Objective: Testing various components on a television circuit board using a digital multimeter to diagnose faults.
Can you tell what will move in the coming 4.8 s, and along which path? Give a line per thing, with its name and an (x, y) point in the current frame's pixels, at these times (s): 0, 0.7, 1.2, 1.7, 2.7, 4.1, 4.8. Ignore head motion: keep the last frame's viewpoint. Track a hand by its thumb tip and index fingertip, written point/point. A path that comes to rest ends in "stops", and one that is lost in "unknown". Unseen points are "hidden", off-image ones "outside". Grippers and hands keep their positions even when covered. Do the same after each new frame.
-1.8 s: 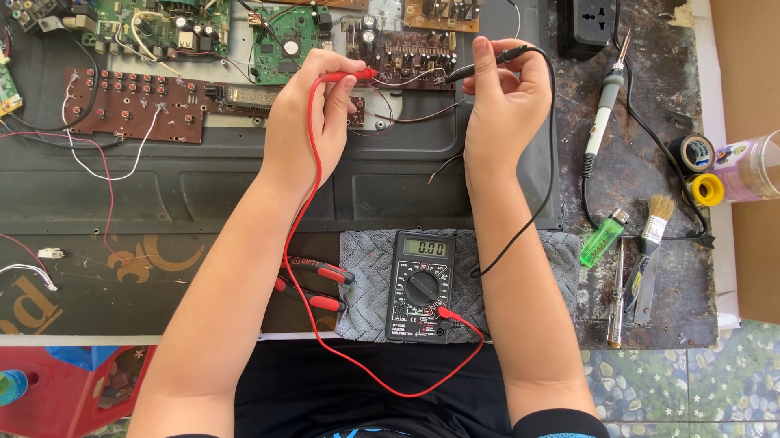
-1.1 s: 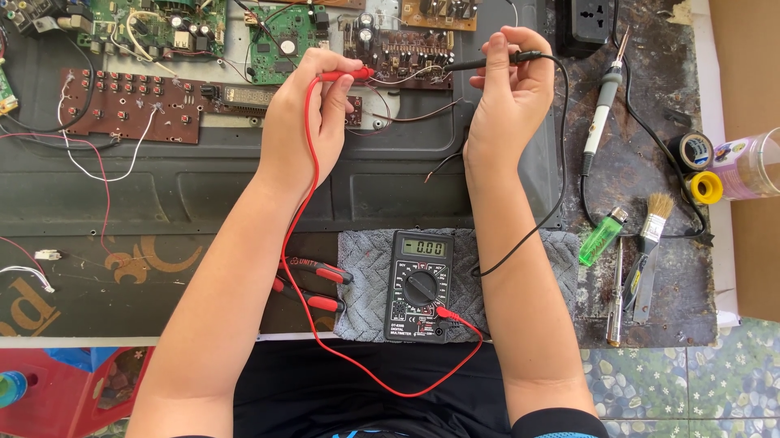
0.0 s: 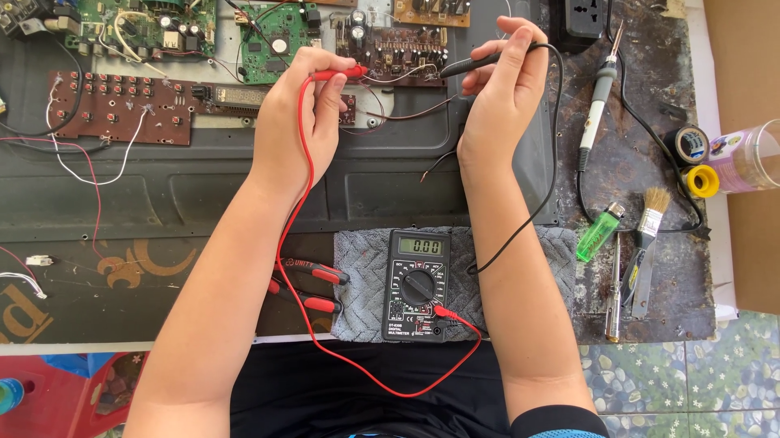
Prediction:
red multimeter probe: (341, 73) (343, 75) (337, 83) (426, 95) (396, 62) stops
left hand: (339, 76)/(346, 72) (340, 76)/(347, 73) (325, 90)/(340, 86) (424, 102)/(442, 90) (395, 55)/(406, 57) (395, 62)/(405, 62) (395, 62)/(402, 65)

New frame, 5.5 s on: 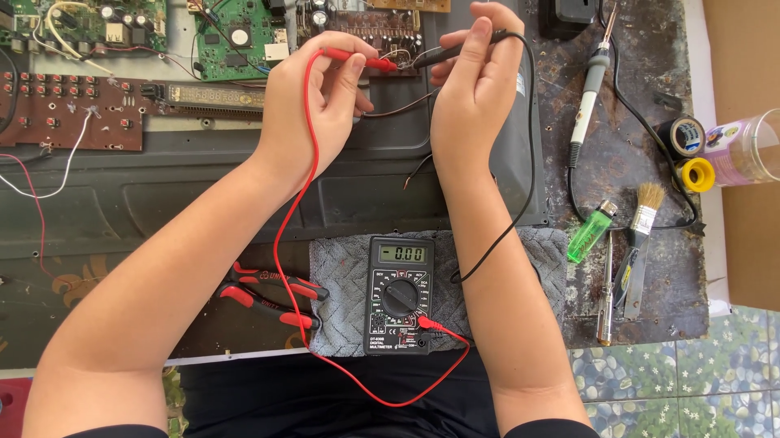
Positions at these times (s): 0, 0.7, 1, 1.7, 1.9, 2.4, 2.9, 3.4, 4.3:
red multimeter probe: (363, 60) (363, 61) (364, 62) (364, 63) (366, 64) (369, 63) (368, 65) (366, 63) (215, 18)
black multimeter probe: (453, 50) (450, 51) (448, 50) (452, 49) (453, 49) (456, 49) (452, 48) (490, 41) (423, 28)
left hand: (361, 56)/(368, 63) (361, 59)/(368, 63) (363, 60)/(370, 65) (364, 61)/(376, 65) (366, 66)/(378, 67) (369, 67)/(381, 65) (366, 66)/(380, 65) (366, 64)/(378, 63) (197, 24)/(218, 5)
right hand: (487, 30)/(469, 14) (476, 26)/(458, 16) (476, 26)/(459, 16) (484, 24)/(463, 21) (485, 24)/(464, 25) (484, 27)/(463, 25) (481, 25)/(456, 26) (519, 37)/(492, 15) (452, 37)/(422, 14)

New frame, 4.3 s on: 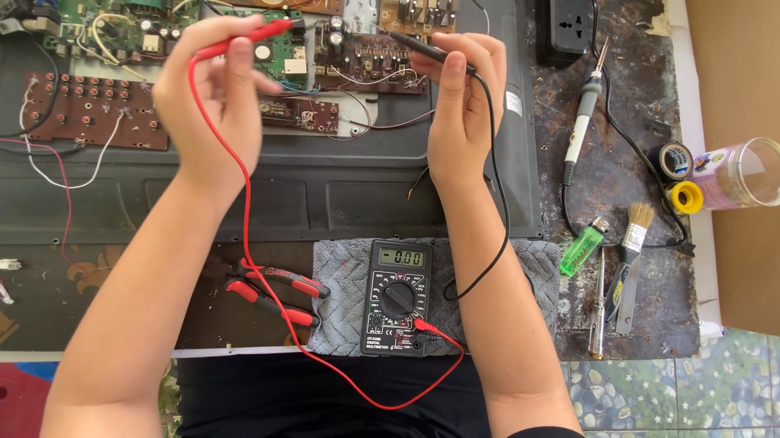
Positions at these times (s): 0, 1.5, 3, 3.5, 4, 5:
red multimeter probe: (253, 35) (240, 77) (238, 64) (224, 58) (210, 59) (208, 61)
black multimeter probe: (433, 52) (422, 19) stops
left hand: (238, 40)/(256, 25) (247, 77)/(240, 53) (235, 62)/(242, 50) (220, 51)/(236, 48) (195, 45)/(217, 51) (193, 47)/(216, 57)
right hand: (458, 60)/(433, 40) (462, 37)/(450, 17) (451, 14)/outside (458, 7)/outside (460, 9)/(437, 9) (459, 10)/(437, 11)

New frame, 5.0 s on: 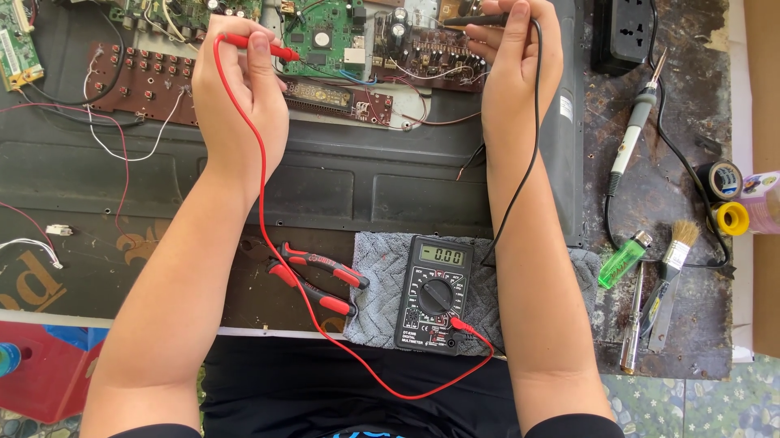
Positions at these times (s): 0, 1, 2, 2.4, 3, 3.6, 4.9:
red multimeter probe: (264, 47) (264, 49) (262, 48) (300, 60) (316, 66) stops
black multimeter probe: (485, 19) (486, 23) (483, 21) (495, 24) (420, 55) (415, 61) (409, 66)
left hand: (253, 33)/(272, 44) (254, 35)/(269, 46) (251, 35)/(271, 46) (298, 50)/(313, 53) (316, 59)/(325, 55) (321, 64)/(327, 59) (323, 67)/(328, 65)
right hand: (523, 11)/(497, 11) (525, 14)/outside (525, 15)/outside (555, 23)/outside (464, 31)/(434, 33) (452, 35)/(425, 35) (450, 38)/(421, 42)

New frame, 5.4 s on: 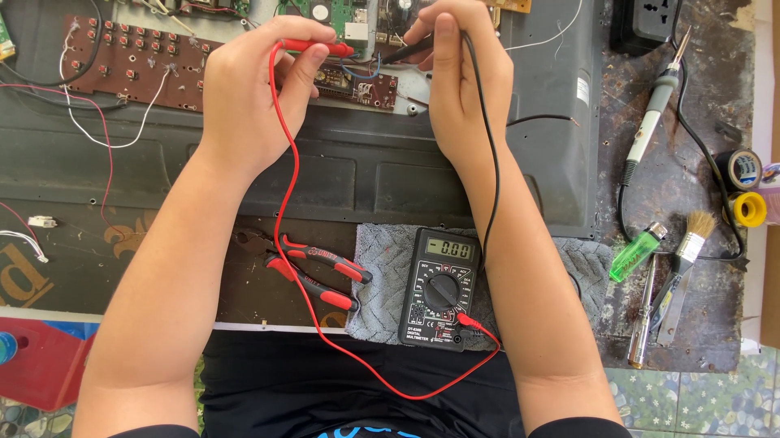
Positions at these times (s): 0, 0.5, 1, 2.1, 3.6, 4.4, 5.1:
black multimeter probe: (417, 46) (423, 43) (399, 47) (394, 45) (433, 14) (396, 48) (362, 72)
right hand: (450, 23)/(423, 24) (459, 19)/(432, 18) (431, 26)/(406, 32) (427, 28)/(400, 29) outside (419, 35)/(398, 26) (371, 82)/(360, 63)

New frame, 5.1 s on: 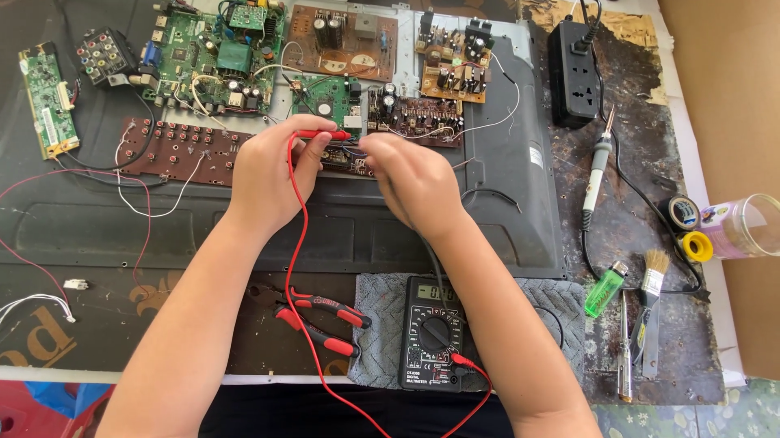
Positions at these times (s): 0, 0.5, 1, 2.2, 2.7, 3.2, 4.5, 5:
red multimeter probe: (323, 135) (326, 133) (327, 133) (327, 132) (327, 133) (339, 140) stops
black multimeter probe: (363, 151) (479, 99) (433, 124) (395, 127) (396, 125) (410, 125) (412, 122) (422, 123)
left hand: (326, 133)/(334, 130) (327, 134)/(337, 133) (328, 134)/(336, 133) (329, 132)/(339, 128) (330, 133)/(336, 132) (345, 145)/(351, 130) (345, 147)/(351, 136) (339, 144)/(347, 137)
right hand: (371, 158)/(362, 145) (535, 84)/(508, 84) (470, 96)/(447, 101) (404, 120)/(406, 109) (401, 121)/(404, 116) (423, 107)/(421, 108) (425, 105)/(423, 107) (445, 101)/(441, 94)

